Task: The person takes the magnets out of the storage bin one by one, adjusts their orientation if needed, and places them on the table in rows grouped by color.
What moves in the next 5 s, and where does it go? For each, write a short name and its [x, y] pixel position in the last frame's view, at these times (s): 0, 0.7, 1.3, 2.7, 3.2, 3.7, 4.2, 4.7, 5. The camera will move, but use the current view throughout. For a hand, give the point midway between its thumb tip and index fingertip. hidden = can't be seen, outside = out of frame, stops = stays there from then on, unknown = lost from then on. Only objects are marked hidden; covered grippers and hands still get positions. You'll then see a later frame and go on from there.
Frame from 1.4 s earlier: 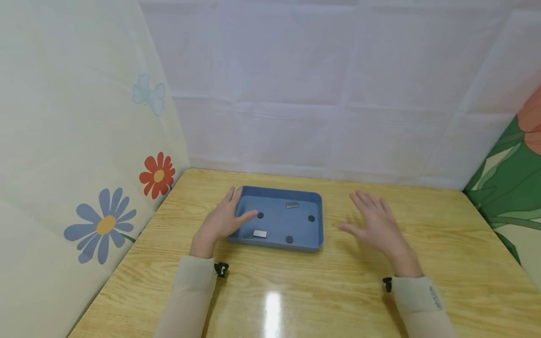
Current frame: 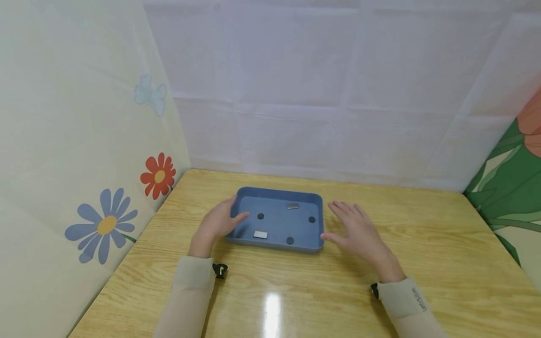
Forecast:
round black magnet: [290, 240] [290, 240] [290, 240] [290, 240] [290, 240] [290, 240] [287, 237] [287, 230] [295, 225]
left hand: [232, 203] [230, 206] [231, 215] stops

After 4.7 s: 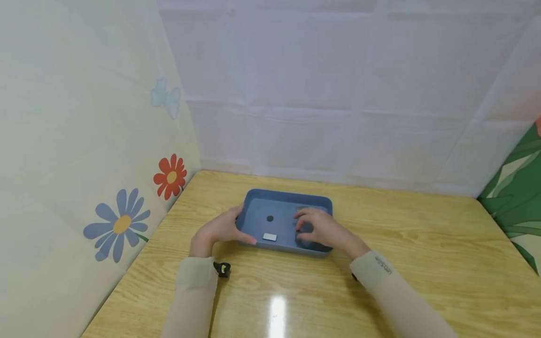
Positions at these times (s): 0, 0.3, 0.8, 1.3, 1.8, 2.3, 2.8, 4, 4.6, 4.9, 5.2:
round black magnet: [298, 233] [305, 228] [327, 216] [346, 211] [352, 212] [350, 218] [347, 220] hidden hidden hidden hidden
right hand: [288, 237] [295, 232] [316, 220] [337, 213] [342, 214] [340, 219] [338, 220] [319, 214] [312, 220] stops

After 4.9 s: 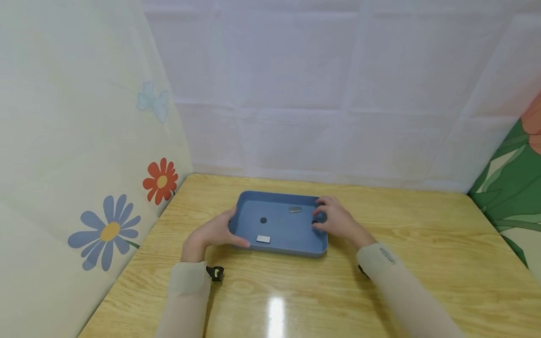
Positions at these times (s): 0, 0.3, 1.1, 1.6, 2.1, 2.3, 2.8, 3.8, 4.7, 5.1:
round black magnet: [314, 222] [314, 222] [314, 222] [312, 218] [311, 215] [311, 213] [318, 210] [362, 211] [365, 218] [359, 221]
right hand: [304, 222] [304, 222] [304, 225] [302, 220] [300, 218] [301, 216] [307, 212] [351, 213] [354, 219] [348, 223]

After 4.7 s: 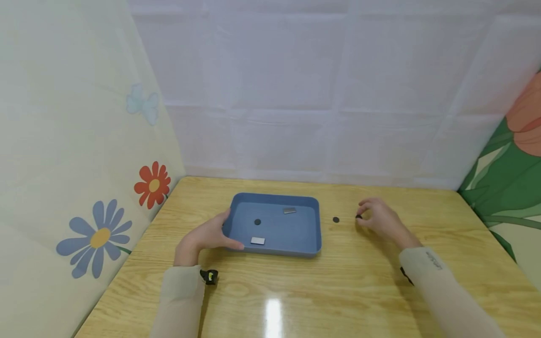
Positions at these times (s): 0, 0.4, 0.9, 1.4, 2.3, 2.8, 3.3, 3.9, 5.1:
right hand: [348, 219] [342, 223] [346, 219] [336, 212] [309, 201] [289, 202] [270, 205] [252, 214] [248, 226]

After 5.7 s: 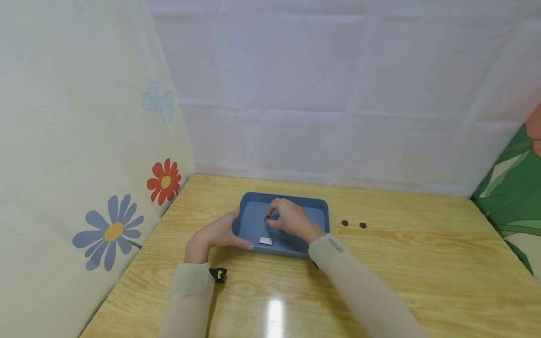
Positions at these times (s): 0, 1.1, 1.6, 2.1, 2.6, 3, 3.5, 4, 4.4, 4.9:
round black magnet: [267, 218] [290, 208] [309, 207] [331, 206] [361, 209] [388, 213] [386, 218] [381, 225] stops
right hand: [257, 221] [279, 212] [298, 209] [320, 208] [351, 210] [376, 214] [375, 219] [371, 225] [372, 228] [374, 230]

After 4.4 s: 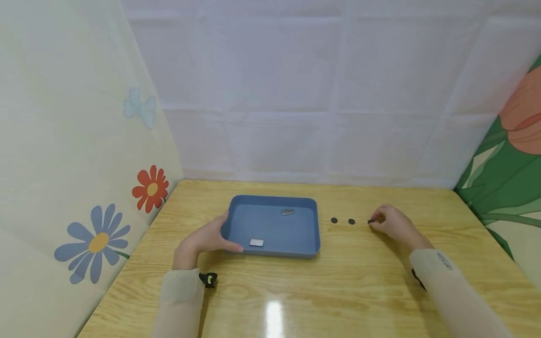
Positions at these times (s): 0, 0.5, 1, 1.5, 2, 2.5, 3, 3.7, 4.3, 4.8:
right hand: [361, 224] [363, 226] [355, 219] [324, 206] [295, 208] [277, 211] [276, 215] [278, 218] [280, 223] [280, 217]

